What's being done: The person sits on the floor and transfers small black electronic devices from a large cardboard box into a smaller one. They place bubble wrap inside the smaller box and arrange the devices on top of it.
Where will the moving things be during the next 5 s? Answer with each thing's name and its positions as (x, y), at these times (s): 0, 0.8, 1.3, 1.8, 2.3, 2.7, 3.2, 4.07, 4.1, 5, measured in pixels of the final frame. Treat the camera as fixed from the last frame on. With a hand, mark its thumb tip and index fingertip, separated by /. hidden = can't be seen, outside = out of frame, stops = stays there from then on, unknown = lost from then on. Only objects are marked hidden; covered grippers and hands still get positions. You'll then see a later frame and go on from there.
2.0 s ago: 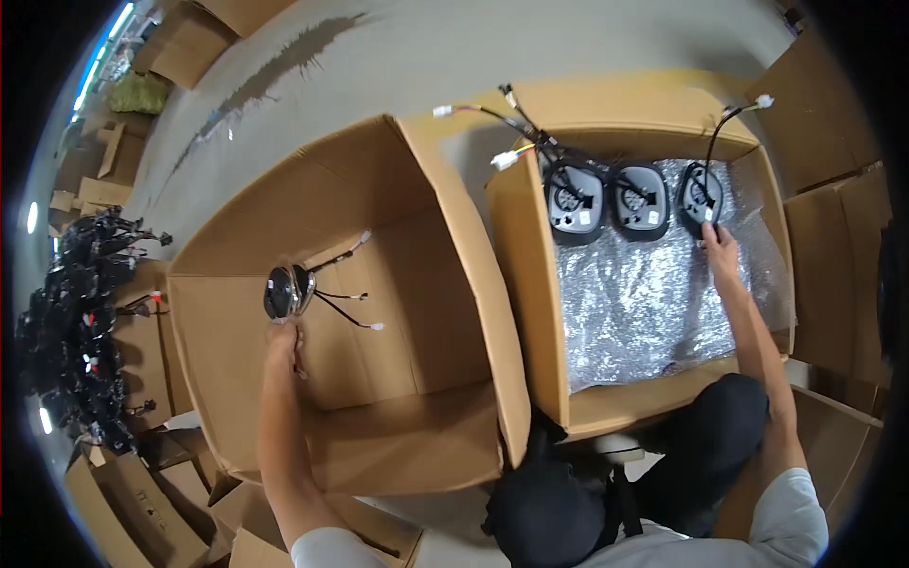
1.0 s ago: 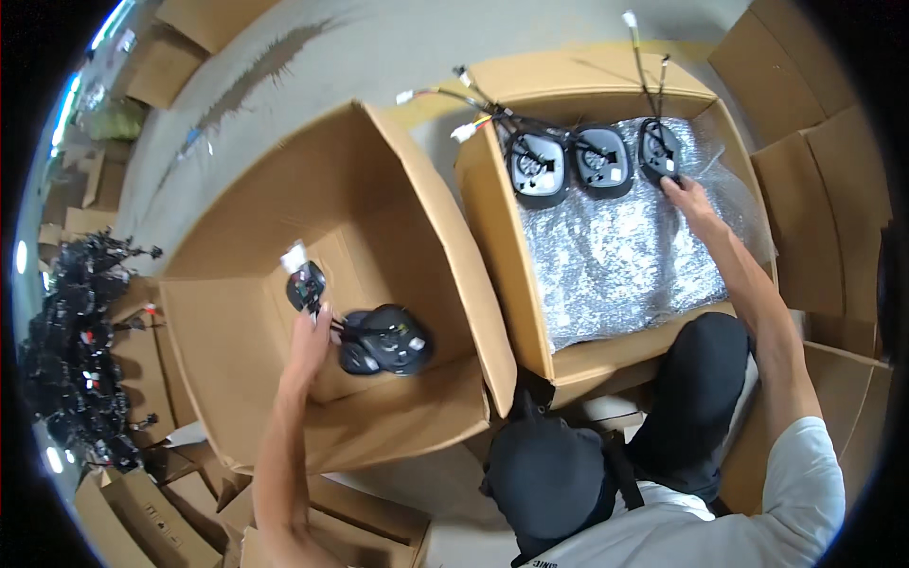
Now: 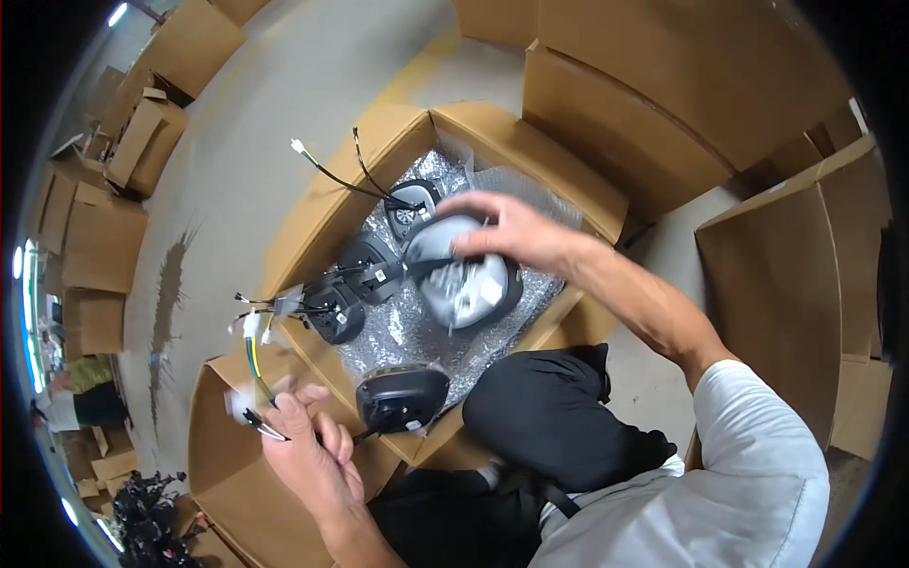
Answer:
black device with cables: (464, 273) (526, 237) stops
black device with cables: (402, 398) (378, 449) (430, 380) (421, 388) stops
black device with cables: (283, 455) (283, 455) (283, 455) (286, 461) (231, 421) (437, 383) (484, 313) stops
left hand: (270, 399)/(294, 388) (220, 449)/(241, 414) (237, 481)/(239, 478) (312, 463)/(316, 467) (255, 486)/(247, 470) (362, 410)/(356, 396) (367, 382)/(335, 394) (304, 318)/(295, 313) (305, 318)/(300, 318) (375, 336)/(342, 332)
right hand: (455, 257)/(436, 225) (384, 435)/(345, 391) (435, 376)/(408, 350) (436, 388)/(410, 357) (321, 330)/(325, 329) (421, 389)/(387, 355) (502, 321)/(498, 300) (517, 307)/(535, 306) (516, 307)/(532, 306) (509, 304)/(527, 305)

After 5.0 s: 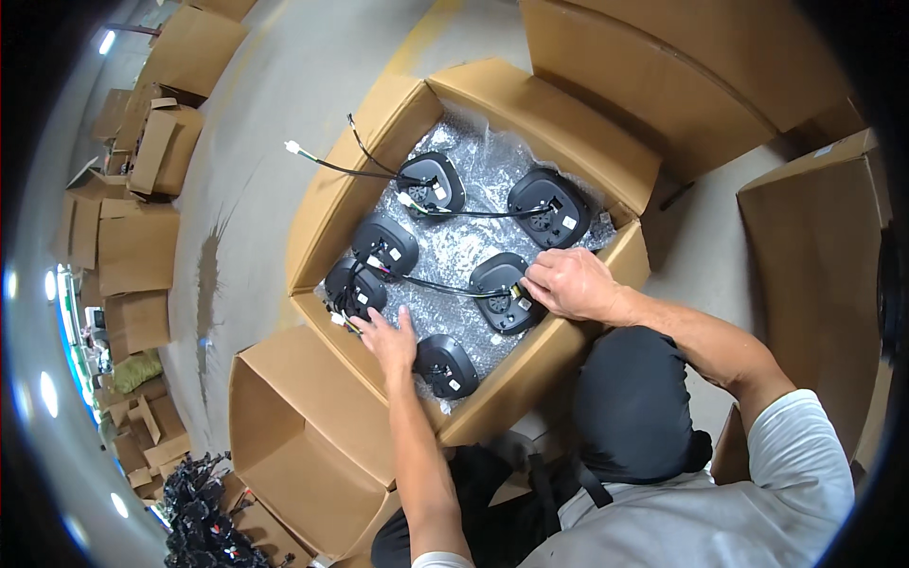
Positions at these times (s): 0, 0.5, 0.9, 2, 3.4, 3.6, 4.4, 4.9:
large open cardboard box: (313, 440) (326, 437) (300, 445) (310, 464) (310, 464) (310, 464) (310, 464) hidden
smaller cardboard box lined with bubble wrap: (462, 253) (462, 253) (462, 253) (462, 253) (466, 253) (462, 264) (480, 259) (480, 259)
left hand: (398, 315)/(366, 312) (379, 443)/(355, 454) (309, 471)/(298, 480) (392, 221)/(371, 212) (376, 358)/(371, 362) (376, 372)/(374, 372) (442, 530)/(442, 514) (577, 488)/(569, 478)
right hand: (525, 286)/(544, 285) (532, 278)/(545, 279) (532, 277)/(546, 277) (528, 289)/(547, 289) (614, 212)/(611, 205) (603, 202)/(608, 195) (673, 412)/(671, 385) (611, 522)/(618, 502)

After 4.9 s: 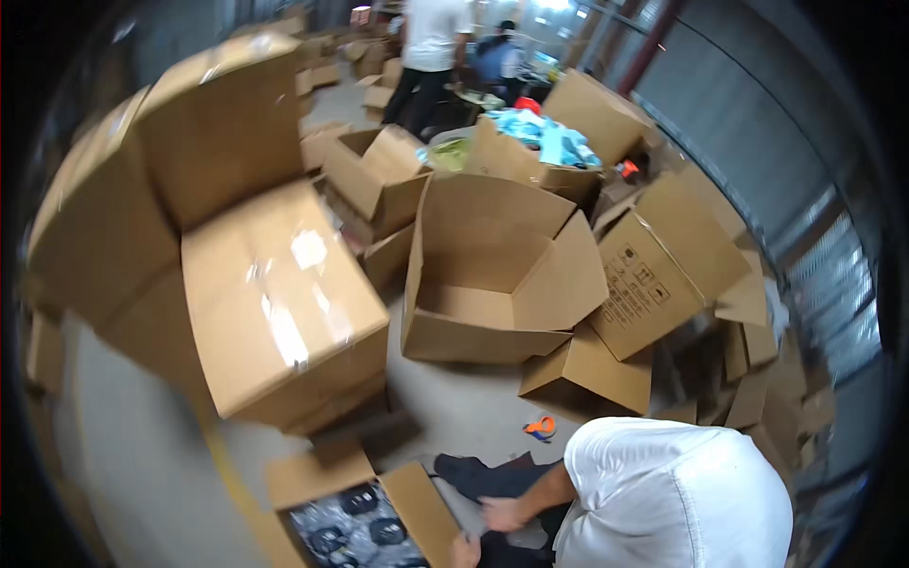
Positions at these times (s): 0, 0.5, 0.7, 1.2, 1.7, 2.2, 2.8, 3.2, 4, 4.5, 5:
large empty cardboard box: hidden (737, 518) (737, 518) (737, 518) (739, 516) (735, 528) (729, 540) (716, 549) (794, 463) (794, 463) hidden
left hand: (468, 533)/(466, 534) (424, 475)/(417, 480) (479, 496)/(468, 495) (497, 461)/(488, 464) (466, 421)/(458, 427) (518, 330)/(512, 335) (637, 379)/(630, 380) (717, 417)/(710, 418) (717, 337)/(711, 340) (685, 336)/(680, 338) (723, 295)/(718, 298)
right hand: (496, 522)/(491, 516) (537, 450)/(535, 450) (576, 519)/(574, 521) (636, 486)/(639, 486) (707, 479)/(712, 485) (703, 490)/(704, 492) (693, 523)/(689, 528) (686, 527)/(683, 528) (776, 419)/(771, 424) (771, 390)/(766, 398) (780, 343)/(779, 347)

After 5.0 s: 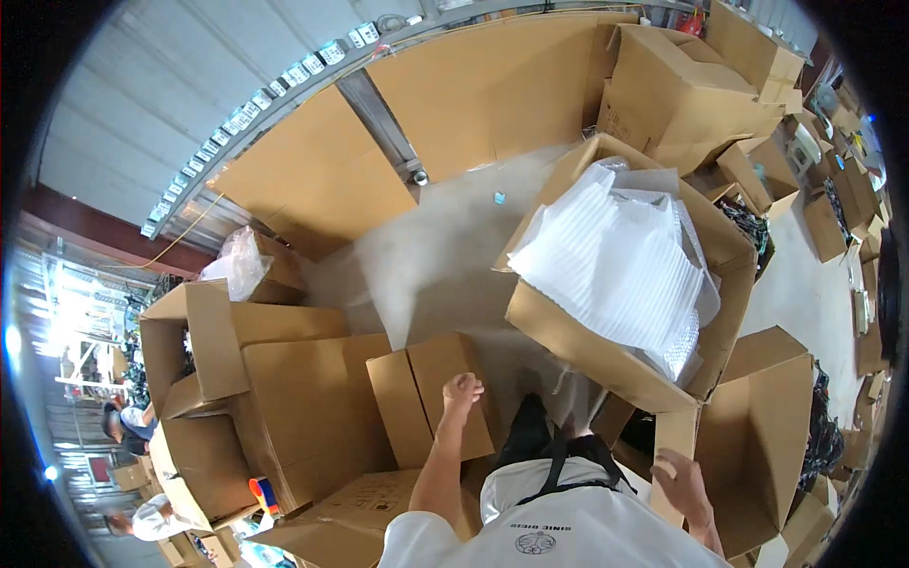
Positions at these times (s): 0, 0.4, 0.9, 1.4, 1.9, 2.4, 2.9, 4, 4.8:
white foam sheet: (608, 270) (608, 270) (599, 265) (548, 296) (659, 270) (671, 264) (671, 264) hidden hidden
large clear plastic bag: (237, 263) (237, 263) (237, 263) (237, 263) (237, 263) (237, 263) (237, 263) (237, 263) (222, 280)
left hand: (472, 377)/(475, 380) (457, 436)/(461, 439) (474, 441)/(470, 437) (586, 363)/(565, 304) (539, 359)/(510, 332) (448, 317)/(443, 312) (387, 387)/(390, 396) (338, 329)/(348, 336) (261, 267)/(270, 267)
right hand: (654, 473)/(660, 458) (649, 432)/(652, 414) (662, 317)/(686, 279) (629, 320)/(638, 292) (722, 317)/(741, 296) (503, 291)/(500, 266) (541, 308)/(547, 300) (297, 214)/(293, 212) (224, 271)/(219, 262)

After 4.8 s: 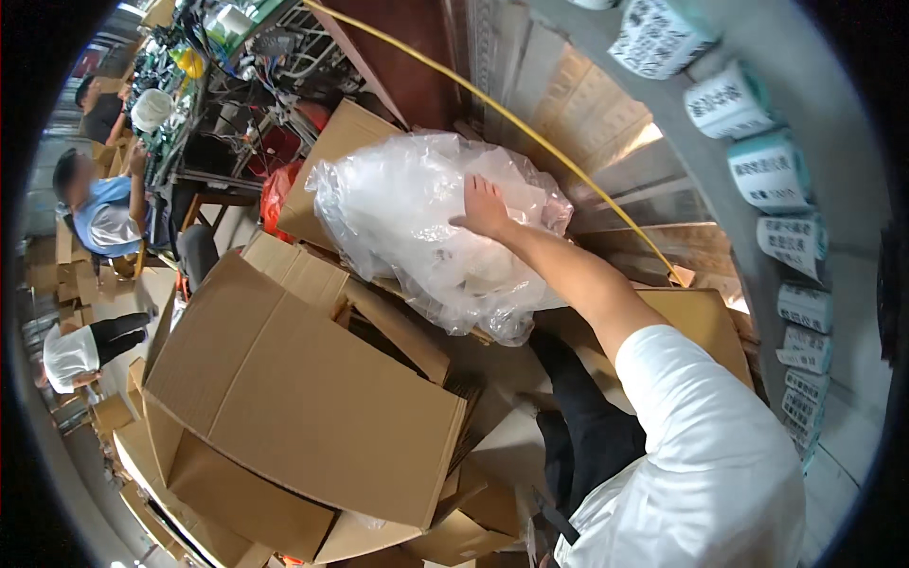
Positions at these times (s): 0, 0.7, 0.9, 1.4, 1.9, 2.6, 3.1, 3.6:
large clear plastic bag: (433, 230) (439, 233) (444, 216) (447, 228) (447, 236) (461, 226) (453, 310) (404, 327)
left hand: (535, 537)/(538, 534) (525, 515)/(523, 509) (525, 514)/(526, 508) (536, 519)/(537, 514) (537, 449)/(521, 443) (510, 363)/(500, 345) (442, 460)/(432, 439) (207, 489)/(197, 448)
right hand: (456, 219)/(466, 181) (445, 202)/(445, 202) (439, 139)/(445, 142) (512, 274)/(520, 252) (458, 208)/(454, 210) (482, 83)/(469, 96) outside (530, 311)/(562, 243)

